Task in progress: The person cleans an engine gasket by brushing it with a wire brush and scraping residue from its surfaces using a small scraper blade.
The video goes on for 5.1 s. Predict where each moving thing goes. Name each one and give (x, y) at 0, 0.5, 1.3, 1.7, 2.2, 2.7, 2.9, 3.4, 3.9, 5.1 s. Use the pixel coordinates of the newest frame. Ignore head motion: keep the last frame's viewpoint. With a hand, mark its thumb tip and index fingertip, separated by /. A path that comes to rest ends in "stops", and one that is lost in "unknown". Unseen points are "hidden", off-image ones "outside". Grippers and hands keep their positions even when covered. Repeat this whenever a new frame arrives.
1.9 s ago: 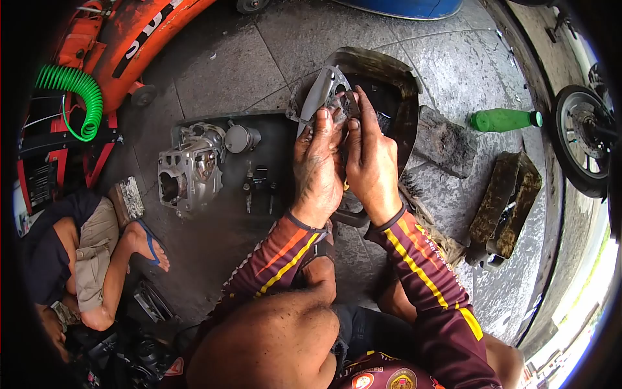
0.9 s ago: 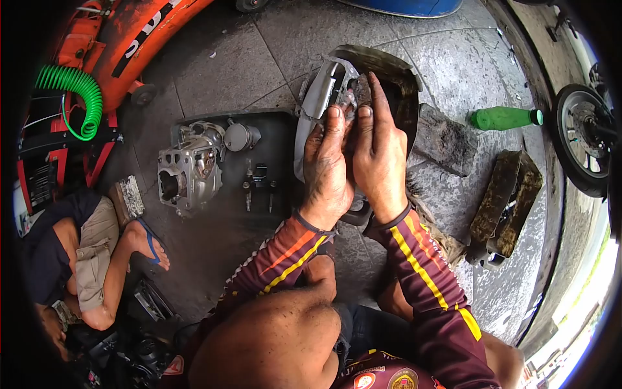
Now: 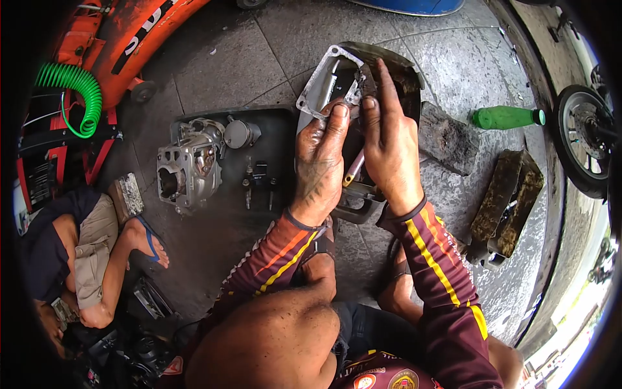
small flat scraper blade: (367, 84) (373, 78) (372, 84) (364, 90) (348, 102) (350, 101) (340, 103) (358, 96) (396, 70) (370, 77)
left hand: (338, 109)/(351, 102) (340, 103)/(357, 91) (329, 98)/(351, 85) (329, 96)/(351, 82) (314, 94)/(347, 77) (315, 97)/(347, 81) (314, 98)/(350, 79) (312, 97)/(348, 80) (308, 98)/(340, 84) (311, 101)/(339, 92)
right hand: (366, 103)/(387, 61) (386, 91)/(392, 88) (379, 97)/(385, 97) (377, 102)/(383, 102) (360, 113)/(367, 117) (361, 111)/(369, 120) (357, 117)/(366, 122) (367, 107)/(377, 118) (405, 80)/(413, 85) (377, 92)/(393, 92)

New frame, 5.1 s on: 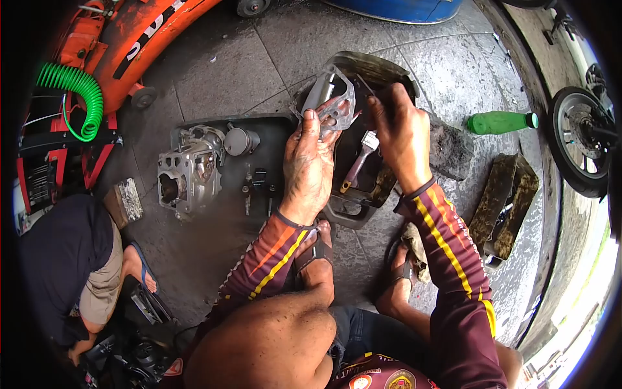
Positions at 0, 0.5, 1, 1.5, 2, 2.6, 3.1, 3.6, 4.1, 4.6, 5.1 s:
silver metal engine gasket: (326, 100) (342, 94) (317, 94) (315, 93) (312, 93) (315, 95) (320, 98) (323, 100) (324, 100) (327, 100) (311, 97)
small flat scraper blade: (366, 87) (365, 90) (349, 106) (342, 112) (337, 119) (345, 107) (344, 105) (346, 103) (343, 106) (350, 104) (357, 107)
left hand: (310, 110)/(337, 101) (316, 102)/(343, 95) (310, 100)/(342, 92) (302, 98)/(338, 87) (300, 95)/(337, 87) (302, 98)/(337, 87) (308, 100)/(344, 90) (311, 100)/(349, 91) (313, 103)/(352, 92) (314, 100)/(351, 89) (301, 99)/(337, 88)
right hand: (373, 101)/(389, 101) (377, 100)/(382, 105) (360, 120)/(366, 116) (355, 125)/(362, 121) (349, 130)/(357, 125) (356, 121)/(362, 120) (355, 118)/(361, 117) (356, 117)/(363, 117) (355, 120)/(362, 118) (360, 119)/(367, 114) (361, 123)/(367, 119)

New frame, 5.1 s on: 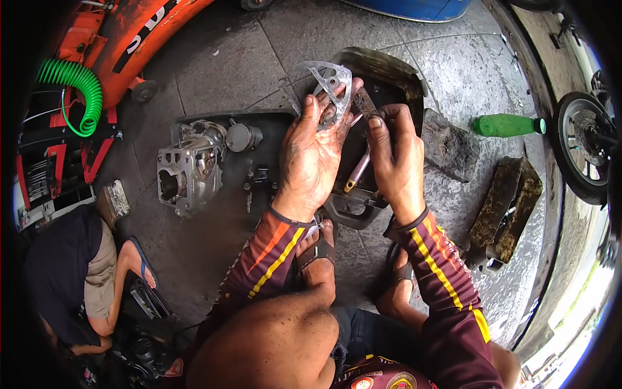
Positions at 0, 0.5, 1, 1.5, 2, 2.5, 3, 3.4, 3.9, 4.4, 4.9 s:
small flat scraper blade: (365, 105) (350, 110) (361, 107) (366, 103) (359, 112) (351, 114) stops
right hand: (370, 122)/(376, 118) (363, 119)/(365, 112) (368, 118)/(372, 111) (372, 118)/(377, 112) (366, 125)/(371, 123) (363, 123)/(366, 124) (364, 122)/(366, 123) (363, 121)/(365, 123) (359, 124)/(364, 122) (360, 125)/(363, 126) (358, 122)/(360, 121)

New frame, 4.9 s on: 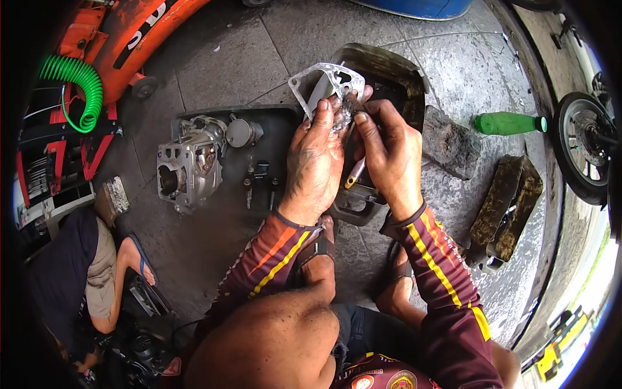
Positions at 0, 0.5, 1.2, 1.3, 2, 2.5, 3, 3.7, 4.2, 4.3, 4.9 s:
silver metal engine gasket: (327, 93) (329, 94) (335, 90) (336, 95) (334, 90) (325, 87) (325, 85) (332, 87) (307, 97) (305, 98) (302, 98)
small flat scraper blade: (353, 104) (359, 100) (365, 98) (356, 103) (351, 107) (352, 102) (347, 108) (369, 84) (344, 108) (338, 115) (335, 122)
left hand: (321, 96)/(358, 89) (320, 95)/(359, 86) (320, 101)/(341, 98) (321, 105)/(342, 101) (313, 98)/(341, 92) (312, 92)/(348, 84) (312, 88)/(352, 70) (307, 90)/(339, 66) (276, 79)/(308, 49) (270, 80)/(304, 49) (263, 79)/(292, 41)
right hand: (360, 117)/(362, 116) (365, 112)/(366, 113) (371, 101)/(386, 103) (370, 107)/(385, 109) (363, 115)/(373, 118) (366, 111)/(371, 113) (361, 113)/(363, 116) (362, 103)/(364, 100) (356, 123)/(366, 120) (349, 129)/(359, 126) (345, 134)/(355, 135)

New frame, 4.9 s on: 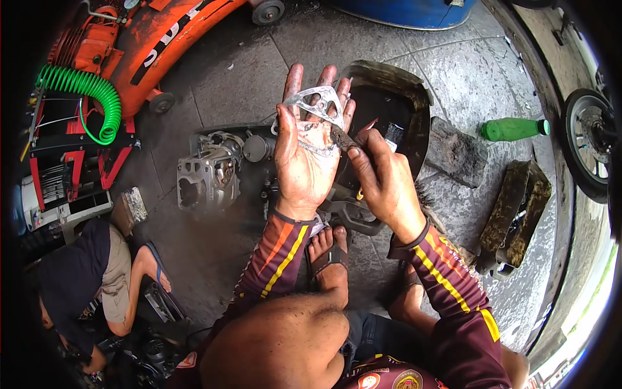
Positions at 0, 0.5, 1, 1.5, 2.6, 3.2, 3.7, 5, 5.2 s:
silver metal engine gasket: (311, 119) (307, 120) (303, 122) (317, 123) (341, 100) (342, 101) (348, 101) (347, 95) (349, 92)
small flat scraper blade: (342, 139) (340, 143) (334, 146) (366, 112) (375, 119) (378, 117) (388, 111) (377, 115) (374, 120)
right hand: (352, 150)/(361, 151) (350, 156)/(357, 154) (346, 161)/(355, 158) (369, 131)/(374, 131) (377, 131)/(387, 139) (380, 129)/(383, 138) (386, 123)/(386, 128) (379, 131)/(385, 135) (375, 137)/(380, 138)

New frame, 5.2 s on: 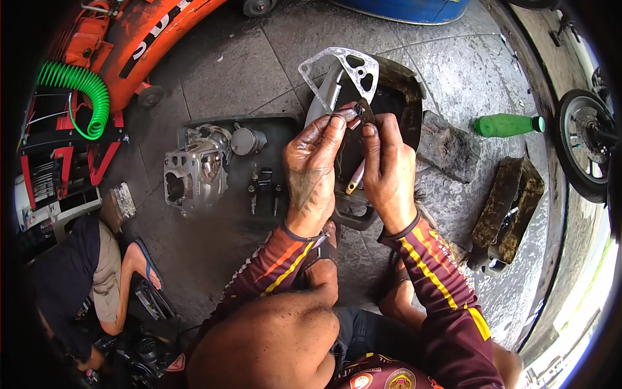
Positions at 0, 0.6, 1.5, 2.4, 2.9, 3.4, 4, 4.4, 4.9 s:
silver metal engine gasket: (339, 82) (333, 84) (332, 82) (333, 86) (346, 104) (326, 99) stops
small flat scraper blade: (365, 112) (356, 117) (350, 119) (381, 105) (396, 100) (368, 106) (367, 110) (364, 113) (365, 108)
left hand: (340, 118)/(350, 108) (334, 122)/(342, 115) (333, 118)/(344, 109) (352, 129)/(356, 109) (348, 129)/(359, 127) (337, 120)/(354, 114) (332, 117)/(357, 112) (335, 114)/(364, 108) (336, 119)/(358, 110)
right hand: (366, 129)/(371, 130) (356, 134)/(365, 136) (354, 137)/(360, 137) (365, 119)/(369, 121) (385, 115)/(387, 111) (373, 123)/(375, 124) (370, 126)/(370, 122) stops

